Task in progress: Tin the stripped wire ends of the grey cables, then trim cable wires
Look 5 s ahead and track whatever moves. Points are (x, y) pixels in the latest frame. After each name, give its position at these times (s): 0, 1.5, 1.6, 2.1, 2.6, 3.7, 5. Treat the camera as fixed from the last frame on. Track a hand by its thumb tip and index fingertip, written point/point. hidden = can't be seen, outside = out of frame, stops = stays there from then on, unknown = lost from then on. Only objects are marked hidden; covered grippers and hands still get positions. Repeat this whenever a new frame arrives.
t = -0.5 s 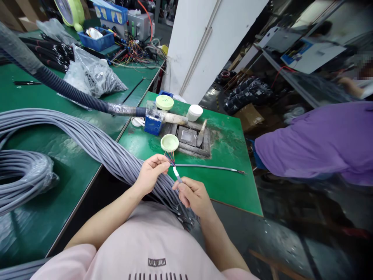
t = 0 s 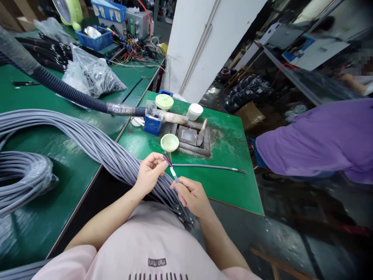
grey cable with stripped wire ends: (177, 180) (178, 176) (177, 175) (177, 175) (176, 175) (188, 186) (182, 166)
left hand: (168, 161)/(165, 162) (170, 161)/(168, 160) (171, 159)/(168, 158) (170, 156)/(167, 155) (169, 155)/(167, 153) (178, 169)/(178, 169) (164, 164)/(167, 163)
right hand: (175, 182)/(171, 191) (174, 177)/(172, 187) (173, 177)/(173, 188) (171, 177)/(175, 188) (170, 177)/(174, 189) (180, 163)/(176, 168) (168, 138)/(169, 142)

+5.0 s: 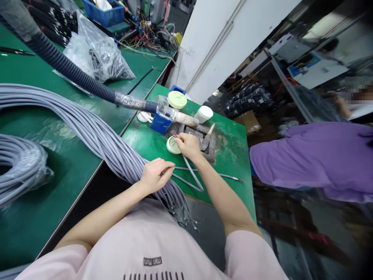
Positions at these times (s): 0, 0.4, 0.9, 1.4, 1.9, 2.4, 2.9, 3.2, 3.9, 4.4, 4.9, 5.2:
grey cable with stripped wire ends: (194, 174) (193, 174) (210, 174) (210, 172) (206, 177) (193, 177) (203, 175) (208, 173) (208, 172) (205, 183) (187, 185) (188, 182)
left hand: (173, 168)/(175, 167) (173, 168)/(174, 167) (173, 168)/(175, 167) (173, 168)/(175, 167) (173, 168)/(175, 168) (172, 168)/(174, 168) (172, 168)/(175, 168) (172, 167)/(175, 168) (173, 167)/(175, 167) (174, 167)/(176, 166) (179, 156)/(177, 152) (174, 151)/(174, 149)
right hand: (176, 139)/(176, 143) (176, 138)/(176, 141) (203, 136)/(202, 141) (201, 137)/(200, 140) (194, 137)/(195, 143) (174, 140)/(175, 144) (191, 134)/(191, 139) (200, 135)/(200, 139) (199, 137)/(199, 140) (194, 145)/(194, 155) (180, 151)/(181, 162) (179, 156)/(178, 150)

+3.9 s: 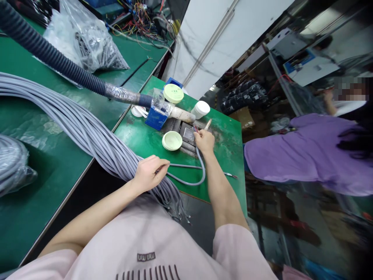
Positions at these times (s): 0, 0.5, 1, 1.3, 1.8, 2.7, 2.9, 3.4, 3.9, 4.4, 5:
grey cable with stripped wire ends: (203, 169) (200, 182) (182, 183) (183, 180) (179, 177) (166, 201) (163, 200) (168, 193) (167, 189) (176, 180) (210, 156)
left hand: (167, 165)/(170, 165) (169, 164)/(171, 163) (174, 154)/(172, 150) (169, 148)/(169, 147) (173, 158)/(178, 156) (174, 186)/(175, 195) (170, 181)/(172, 189) (174, 178)/(174, 182) (171, 172)/(172, 177) (167, 161)/(169, 169) (162, 168)/(164, 167)
right hand: (195, 133)/(195, 136) (190, 142)/(190, 153) (175, 149)/(176, 160) (174, 154)/(173, 147) (174, 165)/(179, 148) (171, 163)/(176, 169) (171, 152)/(175, 162) (173, 161)/(176, 169) (183, 159)/(179, 167) (173, 178)/(166, 173) (187, 131)/(183, 132)

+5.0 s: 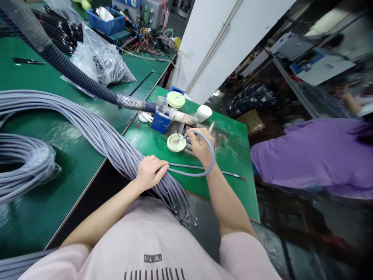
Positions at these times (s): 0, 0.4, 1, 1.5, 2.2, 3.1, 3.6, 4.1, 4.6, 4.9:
grey cable with stripped wire ends: (212, 154) (207, 154) (225, 151) (218, 147) (206, 189) (184, 203) (184, 201) (185, 203) (225, 217) (238, 229)
grey cable with stripped wire ends: (221, 173) (221, 173) (221, 173) (221, 173) (221, 173) (221, 173) (221, 173) (221, 173) (221, 173) (254, 188)
left hand: (167, 166)/(169, 165) (168, 166)/(169, 165) (168, 167)/(169, 165) (168, 167)/(169, 166) (173, 166)/(176, 165) (179, 175)/(182, 180) (178, 173)/(178, 182) (182, 164)/(181, 181) (185, 168)/(182, 165) (187, 174)/(185, 174)
right hand: (189, 132)/(186, 133) (182, 131)/(180, 134) (212, 128)/(208, 129) (208, 126)/(205, 128) (194, 178)/(191, 172) (181, 200)/(178, 194) (179, 200)/(177, 193) (182, 201)/(179, 197) (248, 221)/(243, 214) (227, 190)/(216, 182)

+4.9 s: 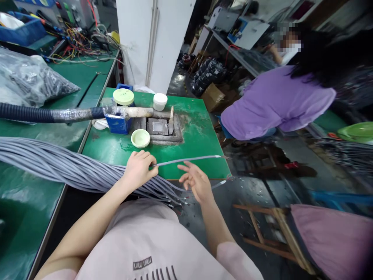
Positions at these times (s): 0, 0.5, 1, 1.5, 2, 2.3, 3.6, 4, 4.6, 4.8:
grey cable with stripped wire ends: (188, 159) (160, 166) (156, 174) (156, 173) (157, 172) (159, 169) (164, 150) (172, 163) (171, 162) (176, 157)
left hand: (156, 165)/(154, 166) (147, 168)/(149, 165) (145, 171)/(147, 171) (133, 161)/(134, 161) (134, 158)/(134, 161) (135, 157)/(136, 160) (142, 156)/(145, 157) (146, 167)/(148, 167) (145, 168)/(148, 167) (139, 169)/(143, 167)
right hand: (192, 166)/(185, 162) (160, 174)/(152, 168) (153, 179)/(148, 178) (154, 178)/(148, 178) (155, 176)/(150, 176) (157, 173)/(151, 173) (143, 145)/(143, 148) (142, 135)/(145, 139) (141, 136)/(145, 137) (152, 128)/(155, 130)

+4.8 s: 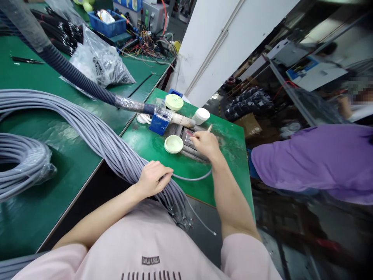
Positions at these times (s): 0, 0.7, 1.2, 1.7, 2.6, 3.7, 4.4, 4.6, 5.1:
grey cable with stripped wire ends: (205, 176) (205, 169) (203, 175) (197, 176) (206, 169) (192, 168) (189, 192) (188, 192) (185, 185)
left hand: (171, 172)/(173, 172) (168, 171)/(171, 171) (169, 170)/(170, 171) (169, 171)/(169, 171) (169, 170)/(170, 170) (177, 151)/(174, 153) (186, 173)/(191, 172) (187, 177)/(189, 175) (176, 163)/(179, 167)
right hand: (190, 137)/(191, 141) (197, 138)/(198, 139) (185, 138)/(185, 142) (175, 141)/(177, 143) (197, 139)/(198, 141) (181, 167)/(181, 174) (173, 163)/(177, 163) (170, 159)/(172, 164) (186, 175)/(175, 171)

